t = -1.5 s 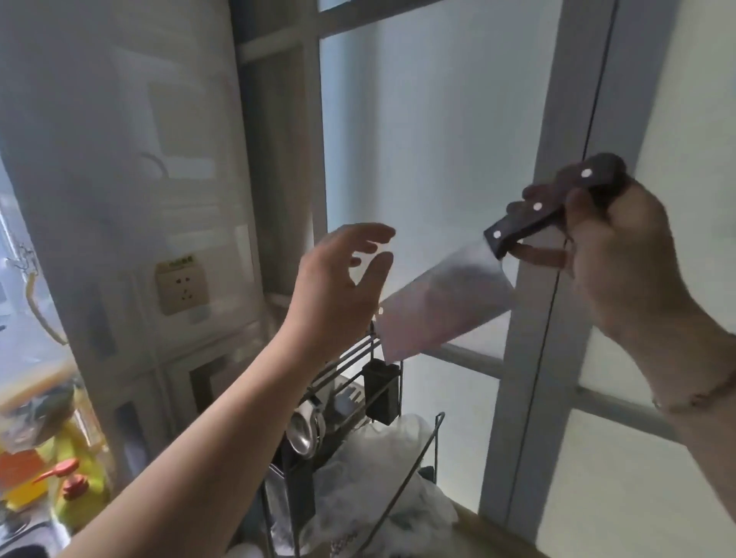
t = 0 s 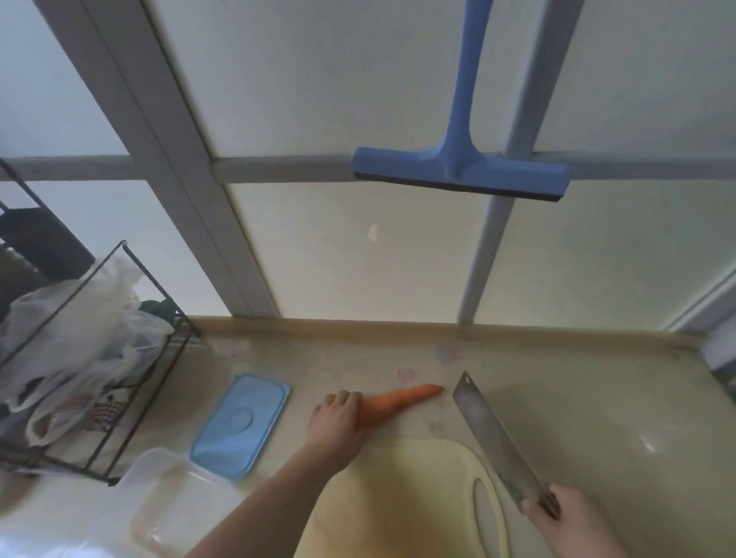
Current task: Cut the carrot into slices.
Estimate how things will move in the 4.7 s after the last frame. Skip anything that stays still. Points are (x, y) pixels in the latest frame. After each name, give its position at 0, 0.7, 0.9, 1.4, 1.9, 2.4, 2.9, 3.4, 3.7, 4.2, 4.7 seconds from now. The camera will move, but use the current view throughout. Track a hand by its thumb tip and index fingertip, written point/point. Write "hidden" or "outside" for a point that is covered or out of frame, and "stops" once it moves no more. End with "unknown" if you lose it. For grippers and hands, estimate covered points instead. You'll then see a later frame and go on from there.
kitchen cleaver with dark handle: (506, 458) (471, 530) (476, 526) (484, 519) (475, 526) (476, 513) (445, 545) (446, 535) (438, 512) (434, 477) (519, 504)
carrot: (389, 404) (354, 520) (365, 531) (381, 542) (374, 523) (370, 517) (371, 515) (372, 515) (370, 513) (374, 515) (376, 510)
carrot top with stem: hidden hidden hidden hidden hidden hidden hidden hidden hidden (452, 482) (460, 462)
left hand: (363, 424)/(361, 394) (380, 555)/(369, 491) (372, 552)/(383, 506) (389, 547)/(385, 507) (398, 509)/(404, 467) (400, 529)/(421, 492) (399, 525)/(420, 492) (401, 540)/(422, 497) (403, 531)/(421, 492) (424, 530)/(417, 495) (464, 467)/(457, 442)
right hand: (520, 514)/(526, 515) outside outside outside outside outside outside outside (463, 554)/outside (456, 524)/(446, 542) (524, 535)/outside

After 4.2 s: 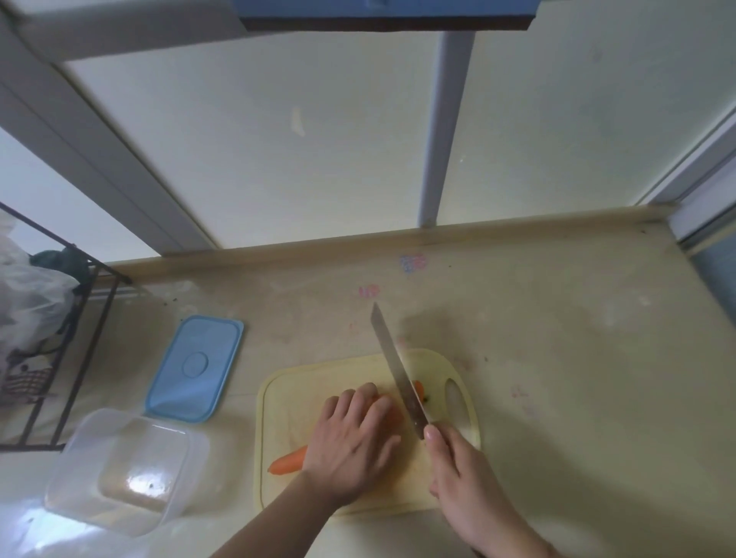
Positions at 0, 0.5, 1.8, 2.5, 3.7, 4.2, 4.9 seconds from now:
kitchen cleaver with dark handle: (405, 385) (496, 395) (458, 388) (389, 444) (358, 402) (379, 431) (363, 417)
carrot: (338, 439) (340, 434) (331, 441) (305, 452) (299, 454) (309, 464) (305, 456)
carrot top with stem: (420, 391) (428, 369) (428, 345) stops
left hand: (398, 436)/(389, 405) (434, 372)/(426, 349) (376, 414)/(367, 375) (352, 439)/(358, 407) (351, 430)/(356, 401) (356, 435)/(351, 407) (352, 434)/(346, 411)
right hand: (426, 429)/(417, 447) (493, 431)/(484, 461) (411, 401)/(414, 419) (420, 490)/(416, 480) (384, 441)/(388, 462) (420, 473)/(415, 483) (405, 449)/(405, 467)

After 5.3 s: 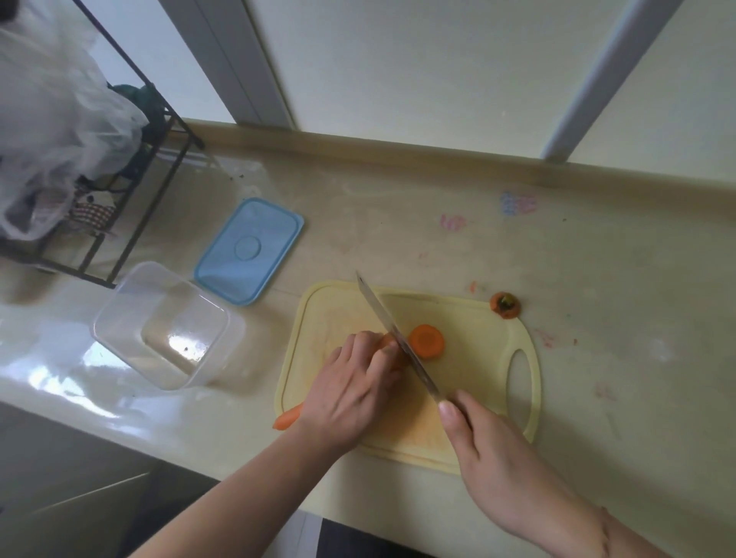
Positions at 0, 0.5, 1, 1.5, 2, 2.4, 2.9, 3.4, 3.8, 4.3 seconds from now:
kitchen cleaver with dark handle: (409, 351) (409, 345) (423, 378) (391, 332) (413, 369) (412, 376) (404, 357) (405, 334) (402, 371) (387, 345)
left hand: (394, 365)/(390, 341) (395, 372)/(391, 345) (392, 371)/(392, 349) (392, 369)/(388, 346) (388, 377)/(391, 348) (388, 376)/(389, 352) (386, 375)/(387, 349) (388, 378)/(388, 358) stops
right hand: (449, 403)/(446, 427) (449, 388)/(453, 421) (470, 433)/(462, 453) (422, 374)/(427, 403) (459, 431)/(439, 431) (470, 442)/(436, 429) (445, 407)/(435, 424) (444, 381)/(441, 414) (451, 437)/(429, 434) (418, 387)/(424, 413)

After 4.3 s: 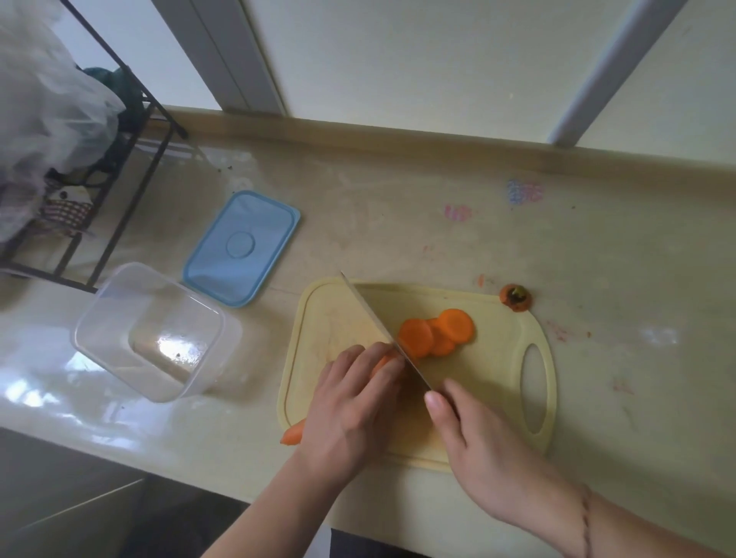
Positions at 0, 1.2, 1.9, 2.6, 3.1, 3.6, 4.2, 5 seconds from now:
kitchen cleaver with dark handle: (398, 346) (391, 340) (419, 384) (399, 357) (413, 373) (410, 385) (402, 341) (386, 365)
left hand: (391, 381)/(398, 358) (389, 381)/(389, 363) (386, 381)/(390, 363) (388, 384)/(390, 363) (384, 383)/(386, 373) (385, 382)/(387, 367) (381, 388)/(383, 371) (380, 382)/(380, 368)
right hand: (436, 391)/(440, 418) (432, 385)/(433, 413) (481, 444)/(456, 447) (431, 394)/(432, 411) (476, 444)/(454, 450) (471, 449)/(460, 461) (447, 389)/(452, 423) (424, 410)/(427, 424)

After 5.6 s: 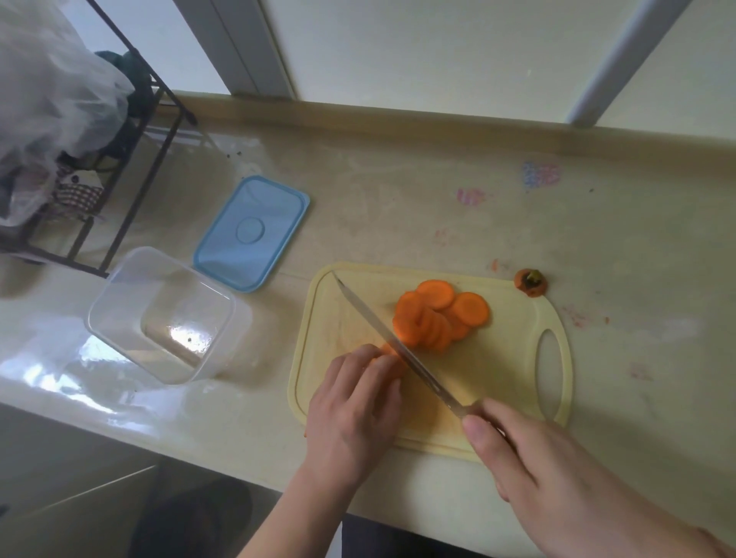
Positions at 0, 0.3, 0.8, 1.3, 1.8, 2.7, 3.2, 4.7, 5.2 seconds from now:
kitchen cleaver with dark handle: (413, 360) (413, 370) (400, 329) (400, 371) (389, 334) (390, 373) (381, 351) (382, 385) (368, 369)
carrot: (358, 391) (355, 392) (355, 395) (353, 397) (354, 399) (350, 398) (348, 402) (344, 405) (343, 405)
left hand: (390, 377)/(390, 358) (388, 375)/(390, 357) (386, 377)/(388, 362) (386, 376)/(388, 359) (382, 382)/(382, 367) (378, 382)/(377, 363) (376, 385)/(377, 371) (376, 386)/(376, 369) (370, 383)/(372, 370)
right hand: (479, 424)/(459, 436) (474, 426)/(462, 438) (449, 378)/(450, 409) (459, 434)/(455, 446) (434, 378)/(442, 412) (443, 429)/(448, 443) (435, 399)/(447, 429) (439, 443)/(449, 455) (412, 410)/(434, 432)

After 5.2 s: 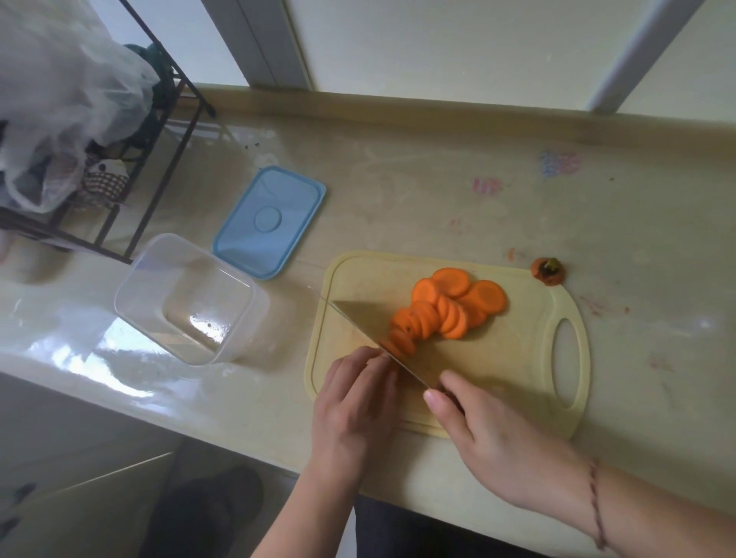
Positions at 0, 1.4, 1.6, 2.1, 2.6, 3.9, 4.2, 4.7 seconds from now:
kitchen cleaver with dark handle: (385, 351) (449, 351) (471, 356) (437, 317) (428, 350) (446, 378) (418, 358) (391, 304)
carrot: (359, 389) (361, 389) (361, 388) (365, 388) (379, 378) (380, 386) (383, 390) (374, 384)
pile of carrot slices: (444, 308) (439, 306) (441, 302) (433, 287) (438, 296) stops
left hand: (386, 369)/(388, 356) (389, 378)/(388, 363) (388, 376)/(387, 361) (391, 377)/(386, 360) (408, 365)/(408, 352) (413, 376)/(412, 353) (412, 375)/(412, 360) (402, 368)/(395, 354)
right hand: (430, 391)/(451, 414) (505, 393)/(535, 383) (528, 387)/(557, 386) (491, 341)/(507, 344) (474, 392)/(498, 409) (531, 437)/(505, 432) (463, 395)/(479, 418) (428, 315)/(432, 350)

